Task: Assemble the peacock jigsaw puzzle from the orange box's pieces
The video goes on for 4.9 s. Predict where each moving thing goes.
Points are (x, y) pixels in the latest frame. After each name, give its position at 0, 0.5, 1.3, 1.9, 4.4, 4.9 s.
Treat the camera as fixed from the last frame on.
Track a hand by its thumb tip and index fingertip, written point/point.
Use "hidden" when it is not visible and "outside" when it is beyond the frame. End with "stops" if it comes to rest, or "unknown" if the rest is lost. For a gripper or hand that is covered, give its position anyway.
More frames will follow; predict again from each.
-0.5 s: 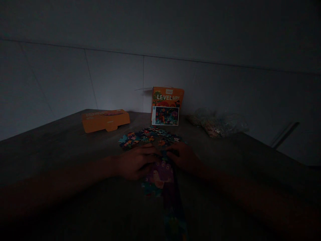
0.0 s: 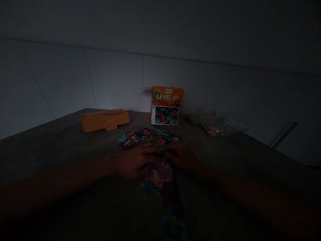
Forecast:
left hand: (152, 167)/(164, 166) (152, 167)/(164, 165) (151, 167)/(163, 165) (149, 171)/(153, 171) unknown
right hand: (167, 154)/(165, 152) (167, 154)/(165, 152) (166, 155)/(162, 157) (174, 154)/(167, 159) (172, 152)/(166, 152) (172, 152)/(167, 153)

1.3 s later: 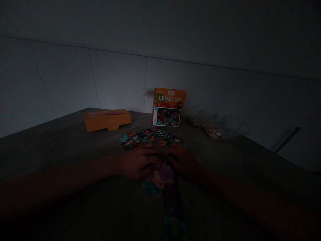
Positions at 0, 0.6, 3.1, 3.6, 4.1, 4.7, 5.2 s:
puzzle piece with orange figure: hidden hidden (130, 142) (130, 142) (131, 140) (162, 153) (160, 152)
left hand: (152, 168)/(164, 166) (150, 172)/(154, 171) unknown
right hand: (167, 156)/(164, 158) (175, 156)/(168, 160) (173, 153)/(167, 153) (173, 153)/(168, 154) (174, 153)/(168, 154) (170, 159)/(164, 156) (169, 156)/(166, 157)

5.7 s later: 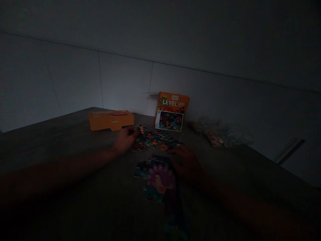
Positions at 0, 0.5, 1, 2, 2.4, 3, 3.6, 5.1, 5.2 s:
dark teal puzzle piece: hidden hidden (177, 149) (185, 147) (189, 150) hidden hidden hidden hidden
left hand: (141, 133)/(138, 139) (146, 149)/(150, 139) (148, 151)/(153, 146) (153, 180)/(166, 173) (153, 180)/(167, 173) (153, 180)/(167, 173) (153, 179)/(167, 173) (156, 161)/(160, 154) (156, 162)/(161, 154)
right hand: (172, 158)/(168, 154) (174, 157)/(172, 150) (174, 155)/(174, 149) (184, 146)/(183, 141) (187, 152)/(191, 151) unknown

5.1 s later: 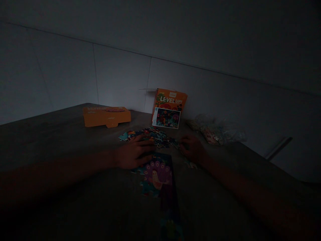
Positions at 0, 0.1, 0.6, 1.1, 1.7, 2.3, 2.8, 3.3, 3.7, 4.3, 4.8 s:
dark patterned puzzle piece: (172, 142) (172, 142) (176, 144) (185, 142) hidden hidden hidden hidden hidden hidden hidden
left hand: (152, 158)/(157, 151) (153, 159)/(158, 151) (152, 160)/(158, 150) (152, 160)/(158, 150) (151, 160)/(160, 150) (140, 147)/(148, 150) (150, 155)/(157, 153) (148, 175)/(163, 166) (151, 173)/(163, 163) (148, 144)/(152, 140) (153, 155)/(158, 148)
right hand: (180, 146)/(178, 143) (176, 147)/(174, 140) (176, 148)/(175, 144) (179, 143)/(183, 142) (172, 153)/(165, 145) (172, 153)/(165, 147) (173, 152)/(171, 152) (175, 151)/(169, 145) (177, 149)/(173, 144) (176, 150)/(167, 143) (173, 150)/(169, 149)

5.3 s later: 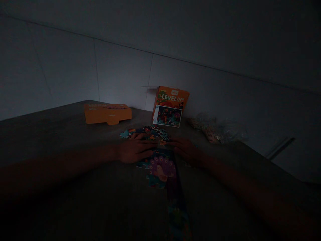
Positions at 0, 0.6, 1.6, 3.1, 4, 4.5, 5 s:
orange-backed puzzle piece: hidden hidden (164, 128) (171, 128) hidden hidden hidden
left hand: (154, 154)/(160, 146) (157, 139)/(163, 135) (165, 125)/(168, 126) (170, 129)/(173, 129) (154, 136)/(153, 132) (150, 136)/(149, 131) unknown
right hand: (174, 149)/(166, 144) (173, 149)/(166, 143) (175, 146)/(172, 136) (179, 143)/(177, 135) (175, 144)/(175, 141) (177, 141)/(176, 142) (178, 140)/(176, 143)

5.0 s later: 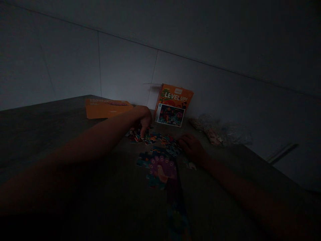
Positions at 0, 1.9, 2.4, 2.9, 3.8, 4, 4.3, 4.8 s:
turquoise puzzle piece: (126, 133) (126, 133) (125, 124) (120, 130) stops

